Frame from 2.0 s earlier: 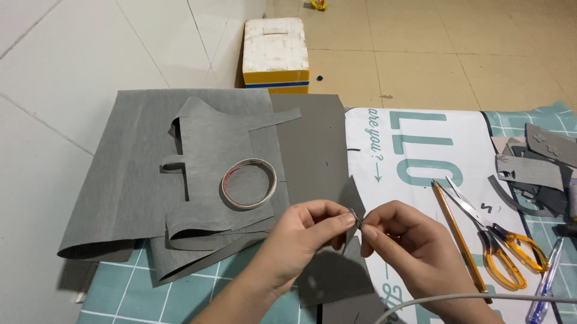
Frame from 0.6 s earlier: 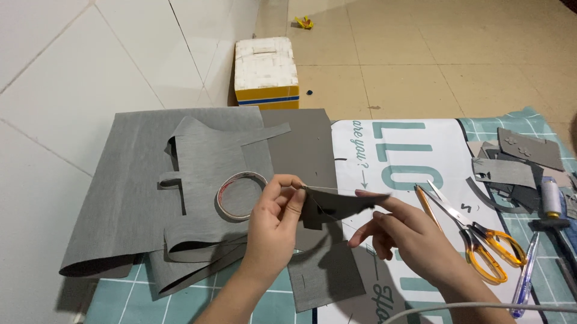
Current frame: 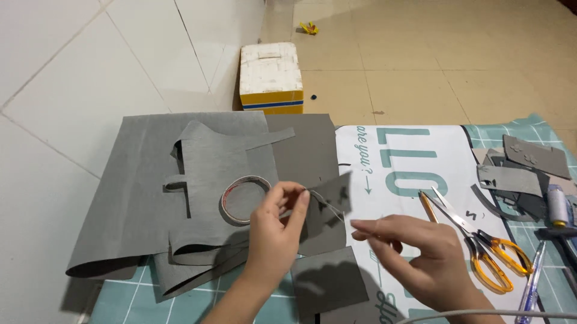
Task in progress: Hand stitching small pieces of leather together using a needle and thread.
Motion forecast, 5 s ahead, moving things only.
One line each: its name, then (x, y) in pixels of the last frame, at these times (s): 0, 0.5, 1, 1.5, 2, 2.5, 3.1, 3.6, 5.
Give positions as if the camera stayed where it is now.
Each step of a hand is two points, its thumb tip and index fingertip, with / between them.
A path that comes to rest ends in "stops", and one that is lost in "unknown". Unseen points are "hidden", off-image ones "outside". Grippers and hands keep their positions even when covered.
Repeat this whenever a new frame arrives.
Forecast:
small gray leather piece with black decorations: (326, 202) (289, 184) (340, 272) (346, 282) (335, 284) (338, 296) (332, 301) (331, 309) (333, 252)
sewing needle with white thread: (308, 191) (277, 177) (357, 238) (363, 234) (408, 209) (460, 172) (477, 161) (482, 158) (386, 205)
left hand: (307, 198)/(308, 196) (276, 182)/(277, 179) (353, 250)/(355, 246) (355, 259)/(355, 258) (353, 260)/(357, 258) (344, 251)/(347, 256) (346, 263)/(349, 266) (349, 276)/(351, 279) (338, 221)/(342, 232)
right hand: (372, 245)/(356, 228) (398, 211)/(387, 203) (364, 243)/(366, 249) (367, 238)/(364, 239) (415, 186)/(394, 189) (468, 169)/(464, 169) (492, 164)/(484, 165) (490, 166)/(485, 166) (353, 249)/(382, 232)

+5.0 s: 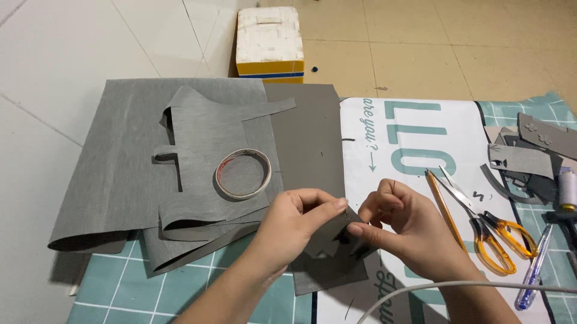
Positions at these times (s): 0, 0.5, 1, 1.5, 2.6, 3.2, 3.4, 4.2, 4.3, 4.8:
small gray leather piece with black decorations: (335, 235) (350, 235) (347, 259) (349, 259) (354, 246) (347, 246) (345, 250) (333, 236) (330, 237) (328, 250)
sewing needle with white thread: (393, 187) (394, 184) (406, 178) (412, 178) (427, 172) (392, 187) (379, 195) (371, 205) (370, 206) (365, 212)
left hand: (342, 203)/(345, 215) (346, 211)/(347, 214) (355, 229)/(353, 226) (356, 227)/(355, 224) (343, 219)/(349, 213) (341, 216)/(348, 209) (344, 221)/(349, 216) (343, 216)/(344, 199) (344, 218)/(341, 209) (347, 221)/(342, 215)
right hand: (356, 233)/(387, 216) (357, 224)/(390, 210) (370, 204)/(402, 199) (382, 192)/(405, 199) (388, 190)/(419, 188) (399, 196)/(383, 210) (385, 203)/(371, 221) (414, 188)/(393, 184) (413, 196)/(394, 176) (375, 210)/(363, 208)

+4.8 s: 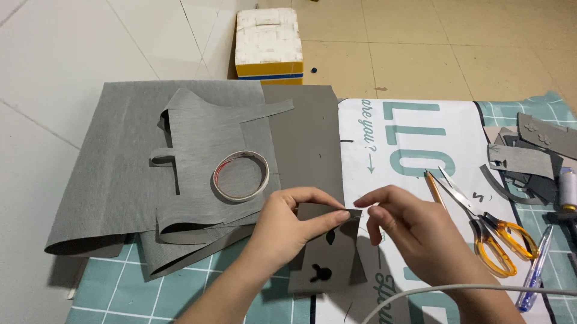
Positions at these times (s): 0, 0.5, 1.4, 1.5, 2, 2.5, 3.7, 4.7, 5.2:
small gray leather piece with black decorations: (326, 250) (328, 244) (320, 239) (321, 240) (324, 243) (326, 245) (326, 250) (324, 244) (321, 245)
sewing needle with white thread: (363, 212) (361, 195) (363, 210) (364, 214) (364, 217) (370, 219) (360, 214) (358, 212) (354, 216)
left hand: (345, 221)/(340, 215) (345, 213)/(344, 212) (336, 214)/(336, 208) (338, 216)/(338, 210) (341, 219)/(343, 213) (345, 222)/(350, 215) (345, 223)/(347, 215) (343, 222)/(347, 212) (339, 222)/(342, 217)
right hand: (373, 209)/(361, 208) (364, 210)/(360, 215) (375, 224)/(379, 226) (375, 226)/(376, 223) (379, 230)/(392, 236) (380, 229)/(393, 237) (373, 224)/(385, 234) (364, 228)/(368, 222) (363, 233)/(364, 224)

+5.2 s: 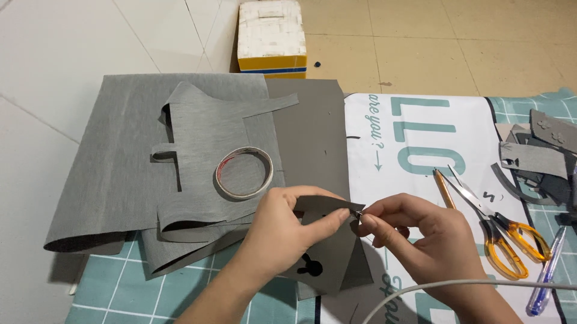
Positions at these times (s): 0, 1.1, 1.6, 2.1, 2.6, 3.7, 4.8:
right hand: (366, 230)/(367, 221) (365, 230)/(363, 227) (366, 230)/(368, 233) (367, 228)/(370, 234) (365, 225)/(368, 229) (367, 227)/(364, 225) (375, 227)/(369, 223)

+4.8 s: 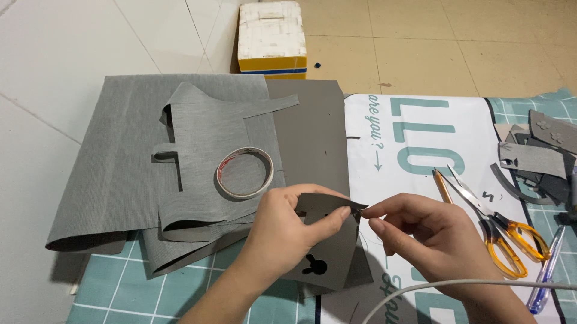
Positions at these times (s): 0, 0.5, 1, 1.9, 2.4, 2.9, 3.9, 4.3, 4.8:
small gray leather piece with black decorations: (325, 242) (327, 245) (326, 255) (326, 255) (327, 246) (327, 248) (328, 252) stops
sewing needle with white thread: (359, 212) (361, 217) (368, 225) (369, 223) (362, 214) (362, 215) (369, 219) stops
left hand: (344, 218)/(344, 214) (345, 221)/(349, 217) (348, 226)/(353, 223) (348, 224)/(354, 221) (348, 220)/(352, 217) (347, 218)/(352, 215) (346, 217)/(350, 216) (349, 219)/(353, 219) (349, 221)/(347, 219)
right hand: (375, 228)/(369, 224) (373, 230)/(367, 230) (380, 237)/(377, 237) (383, 233)/(375, 233) (373, 233)/(368, 226) (378, 230)/(369, 226) (382, 232)/(382, 236) stops

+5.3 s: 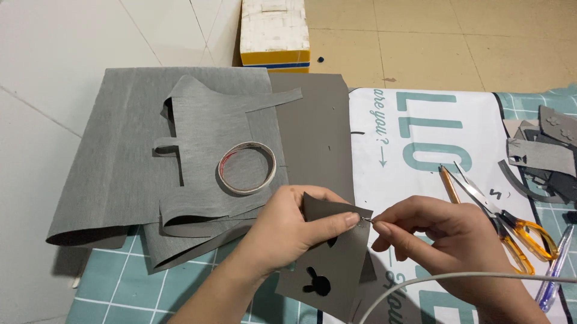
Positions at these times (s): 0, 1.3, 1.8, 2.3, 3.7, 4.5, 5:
small gray leather piece with black decorations: (326, 257) (330, 267) (322, 258) (324, 264) (313, 238) (324, 253) (334, 270)
sewing needle with white thread: (367, 220) (377, 234) (367, 223) (371, 234) (350, 205) (353, 206) (403, 166)
left hand: (351, 222)/(350, 222) (355, 234)/(354, 233) (347, 222)/(344, 220) (353, 224)/(350, 225) (333, 207)/(329, 210) (349, 222)/(340, 225) (362, 248)/(355, 242)
right hand: (380, 236)/(380, 237) (385, 244)/(386, 243) (389, 242)/(381, 229) (385, 244)/(379, 239) (365, 221)/(368, 218) (360, 221)/(360, 213) (449, 168)/(426, 173)

